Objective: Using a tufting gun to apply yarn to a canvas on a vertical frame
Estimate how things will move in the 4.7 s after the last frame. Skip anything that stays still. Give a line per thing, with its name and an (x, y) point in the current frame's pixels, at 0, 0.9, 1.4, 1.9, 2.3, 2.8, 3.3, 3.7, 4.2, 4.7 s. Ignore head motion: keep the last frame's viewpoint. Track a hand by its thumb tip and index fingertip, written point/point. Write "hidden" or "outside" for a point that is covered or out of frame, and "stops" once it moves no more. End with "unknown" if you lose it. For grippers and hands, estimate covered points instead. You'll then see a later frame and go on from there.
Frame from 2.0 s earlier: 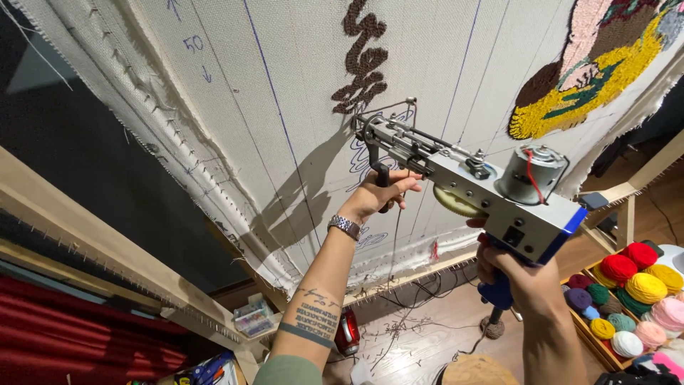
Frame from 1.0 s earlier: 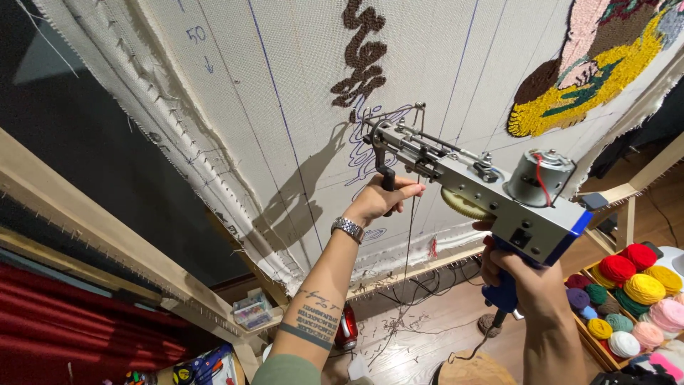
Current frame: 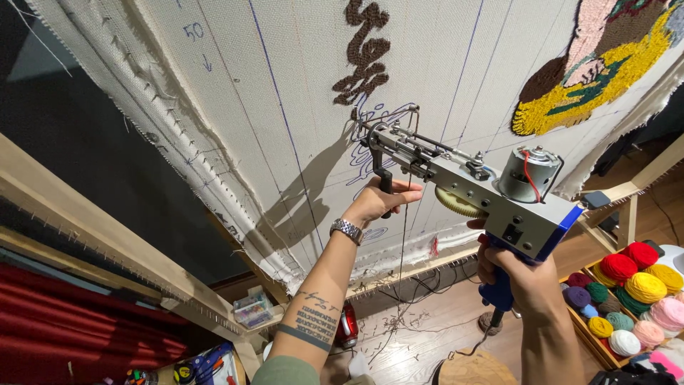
silver and blue tufting gun: (480, 195) (443, 179) (441, 170) (445, 162) (460, 173) (493, 191) (518, 197) (510, 205) (484, 205) (475, 202)
left hand: (420, 195)/(421, 190) (397, 166)/(391, 161) (397, 159)/(392, 152) (397, 152)/(391, 145) (411, 166)/(405, 152) (427, 177)/(423, 163) (386, 146)/(409, 145) (363, 142)/(370, 149) (417, 193)/(417, 181) (414, 195)/(409, 199)
right hand: (488, 249)/(472, 223) (439, 231)/(441, 230) (433, 220)/(430, 217) (436, 215)/(431, 215) (454, 224)/(450, 222) (496, 254)/(482, 223) (513, 258)/(498, 223) (508, 261)/(495, 232) (491, 262)/(477, 233) (483, 259)/(469, 230)

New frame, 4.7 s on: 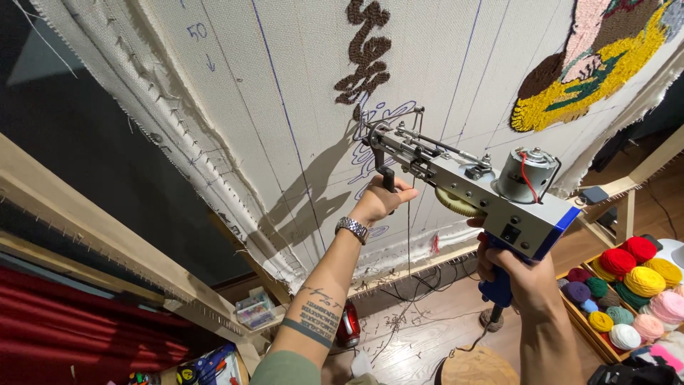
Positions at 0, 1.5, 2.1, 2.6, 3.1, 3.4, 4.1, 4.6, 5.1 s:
silver and blue tufting gun: (479, 197) (477, 185) (483, 188) (466, 180) (448, 179) (446, 173) (451, 163) (449, 159) (465, 162)
left hand: (417, 191)/(412, 195) (415, 179)/(408, 170) (423, 178)/(417, 179) (415, 174)/(408, 165) (398, 166)/(392, 159) (401, 162)/(394, 155) (407, 154)/(398, 147) (400, 146)/(393, 144) (412, 157)/(406, 143)
right hand: (488, 252)/(473, 224) (482, 237)/(477, 228) (495, 243)/(474, 218) (466, 228)/(462, 223) (446, 223)/(443, 231) (446, 221)/(446, 226) (454, 209)/(446, 202) (454, 210)/(448, 205) (465, 213)/(458, 206)

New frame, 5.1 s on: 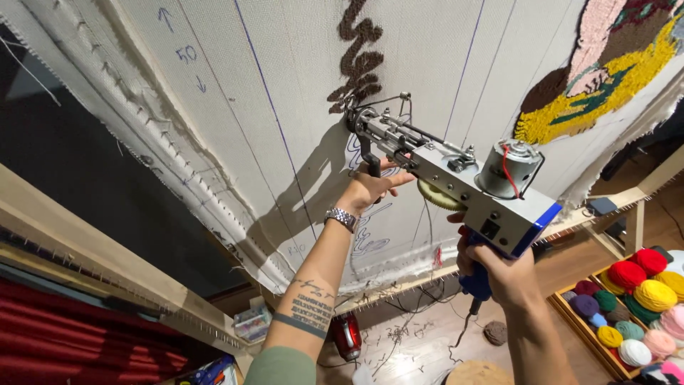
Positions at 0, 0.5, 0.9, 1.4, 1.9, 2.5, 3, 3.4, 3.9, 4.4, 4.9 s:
silver and blue tufting gun: (465, 188) (514, 211) (520, 213) (488, 214) (485, 215) (473, 210) (444, 199) (444, 189) (447, 188) (451, 184) (460, 187)
left hand: (410, 179)/(404, 163) (429, 187)/(435, 194) (434, 196)/(431, 197) (416, 208)/(414, 216) (419, 210)/(419, 210) (418, 207)/(415, 204) (395, 183)/(392, 177) (394, 171)/(391, 165) (393, 171)/(389, 163) (391, 166)/(393, 159) (404, 166)/(397, 162)
right hand: (465, 248)/(457, 241) (526, 283)/(501, 242) (534, 290)/(509, 247) (504, 284)/(483, 247) (500, 285)/(478, 248) (478, 276)/(472, 264) (444, 254)/(446, 263) (443, 244)/(441, 250) (445, 241)/(442, 242) (450, 232)/(443, 223) (460, 245)/(444, 214)

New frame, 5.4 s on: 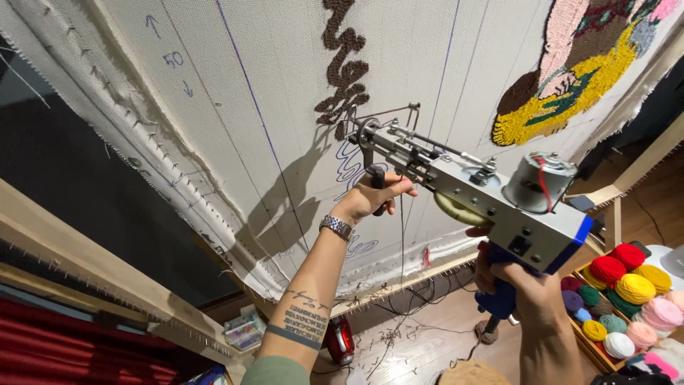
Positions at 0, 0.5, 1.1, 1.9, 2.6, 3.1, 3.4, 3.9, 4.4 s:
silver and blue tufting gun: (483, 202) (488, 206) (465, 199) (422, 184) (427, 175) (473, 203) (493, 209) (506, 210) (500, 215)
left hand: (411, 184)/(415, 188) (413, 191)/(419, 186) (406, 194)/(407, 191) (380, 171)/(375, 166) (382, 160)/(380, 156) (407, 187)/(412, 185) (420, 194)/(426, 185) (425, 184)/(427, 183) (342, 134)/(349, 133)
right hand: (493, 265)/(471, 231) (498, 274)/(477, 241) (475, 266)/(454, 234) (421, 236)/(421, 244) (426, 232)/(427, 238) (481, 267)/(460, 237) (501, 278)/(478, 240) (509, 276)/(484, 238) (504, 277)/(480, 243)

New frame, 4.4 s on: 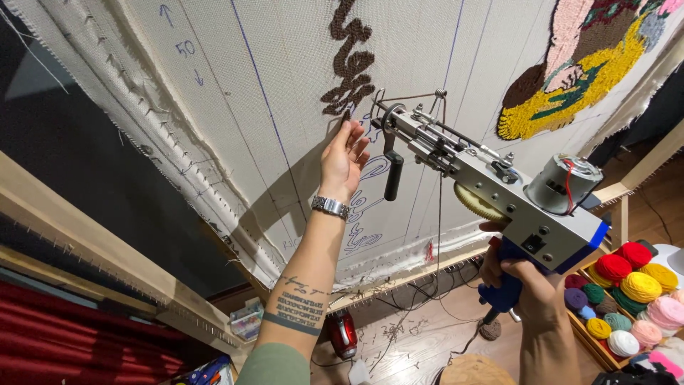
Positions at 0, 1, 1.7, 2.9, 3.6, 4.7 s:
silver and blue tufting gun: (502, 202) (475, 200) (461, 187) (433, 166) (460, 174) (481, 187)
left hand: (348, 124)/(355, 123) (410, 186)/(409, 187) (408, 181)/(405, 180) (386, 156)/(383, 150) (405, 166)/(397, 152) (416, 180)/(418, 181)
right hand: (505, 262)/(483, 230) (482, 259)/(468, 228) (469, 247)/(451, 219) (424, 213)/(421, 213) (458, 232)/(445, 213) (488, 251)/(465, 222)

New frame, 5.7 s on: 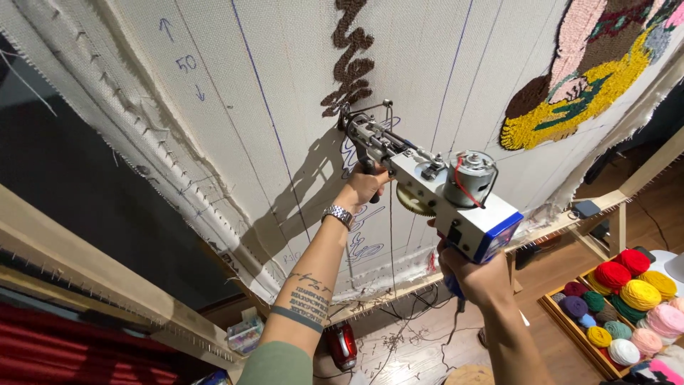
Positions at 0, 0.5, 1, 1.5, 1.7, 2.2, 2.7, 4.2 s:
silver and blue tufting gun: (439, 197) (441, 190) (449, 183) (487, 203) (504, 212) (517, 219) (519, 221) (352, 247)
left hand: (395, 173)/(390, 176) (400, 167)/(395, 170) (390, 167)/(387, 168) (422, 185)/(406, 189) (433, 194)/(417, 198) (437, 192)/(436, 191) (437, 196)/(431, 193) (282, 263)/(289, 268)
right hand: (444, 254)/(438, 253) (437, 245)/(433, 239) (448, 238)/(439, 223) (498, 270)/(472, 235) (515, 281)/(488, 243) (526, 292)/(498, 249) (529, 296)/(501, 252) (354, 134)/(357, 132)

